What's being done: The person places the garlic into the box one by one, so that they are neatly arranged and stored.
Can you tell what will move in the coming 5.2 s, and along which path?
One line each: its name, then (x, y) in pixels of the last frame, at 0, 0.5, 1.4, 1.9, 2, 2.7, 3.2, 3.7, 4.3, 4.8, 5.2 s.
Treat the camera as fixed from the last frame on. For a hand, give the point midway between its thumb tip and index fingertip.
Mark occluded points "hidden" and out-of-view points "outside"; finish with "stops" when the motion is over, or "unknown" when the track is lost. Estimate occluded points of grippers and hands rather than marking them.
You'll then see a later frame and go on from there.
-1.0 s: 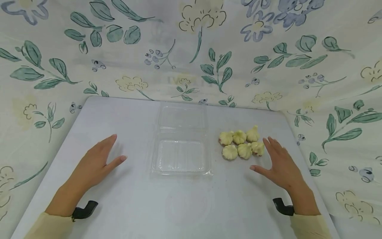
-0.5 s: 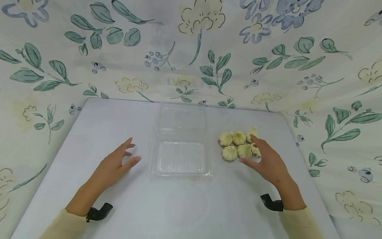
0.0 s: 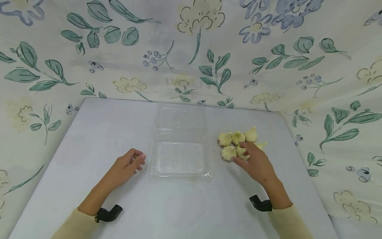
garlic bulb: (229, 153) (229, 153) (228, 153) (228, 153) (228, 153) (228, 152) (228, 152) (229, 150) (223, 144) (196, 142) (176, 144)
left hand: (140, 156) (145, 164) (147, 171) stops
right hand: (232, 152) (227, 153) (227, 153) (227, 153) (227, 153) (227, 152) (228, 153) (228, 153) (220, 148) (193, 144) (175, 145)

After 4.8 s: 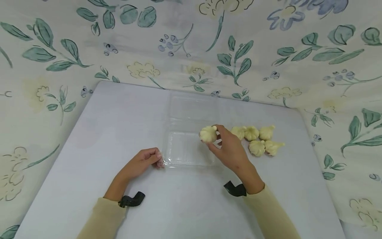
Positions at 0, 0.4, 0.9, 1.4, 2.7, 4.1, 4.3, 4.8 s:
garlic bulb: (208, 135) (188, 135) (180, 136) (176, 138) stops
right hand: (206, 136) (186, 136) (178, 136) (177, 137) (177, 137) (247, 138) (252, 140) (256, 146)

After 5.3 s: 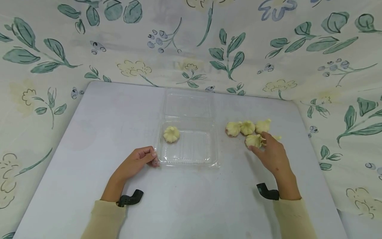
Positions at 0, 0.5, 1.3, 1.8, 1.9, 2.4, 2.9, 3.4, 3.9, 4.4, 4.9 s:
garlic bulb: (253, 141) (250, 142) (249, 143) (249, 143) (249, 143) (250, 142) (251, 141) (245, 135) (224, 135) (200, 138) (179, 143)
right hand: (251, 140) (249, 143) (249, 145) (248, 146) (248, 146) (249, 147) (249, 147) (242, 141) (223, 142) (199, 141) (178, 147)

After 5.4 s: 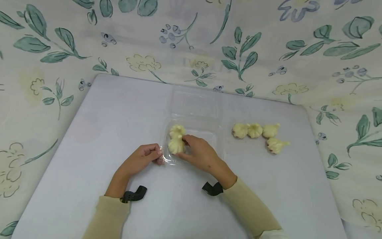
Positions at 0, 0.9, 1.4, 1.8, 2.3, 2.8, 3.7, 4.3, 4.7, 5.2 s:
right hand: (175, 149) (172, 152) (174, 151) (176, 150) (199, 143) (239, 132) (282, 135) (274, 143) stops

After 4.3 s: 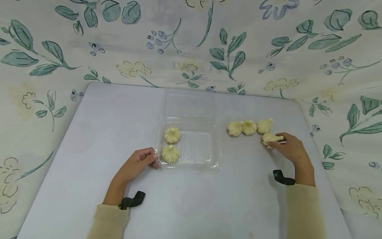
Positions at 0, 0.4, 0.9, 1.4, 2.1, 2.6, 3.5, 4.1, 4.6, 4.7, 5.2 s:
long-stemmed garlic bulb: (269, 140) (268, 140) (268, 141) (268, 140) (268, 140) (268, 140) (270, 140) (269, 140) (259, 136) (255, 134) (231, 135)
right hand: (268, 138) (267, 139) (267, 141) (266, 142) (267, 142) (267, 142) (268, 142) (267, 141) (256, 137) (253, 136) (228, 137)

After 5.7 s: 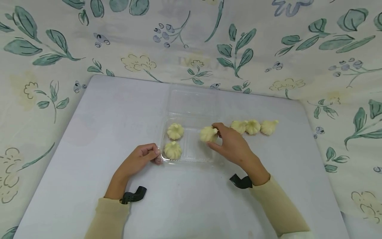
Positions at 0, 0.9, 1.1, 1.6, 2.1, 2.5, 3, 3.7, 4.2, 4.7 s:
long-stemmed garlic bulb: (208, 134) (192, 134) stops
right hand: (206, 136) (189, 135) (188, 134) (189, 134) (189, 134) (189, 133) (193, 132) (212, 128) (237, 119) (241, 122)

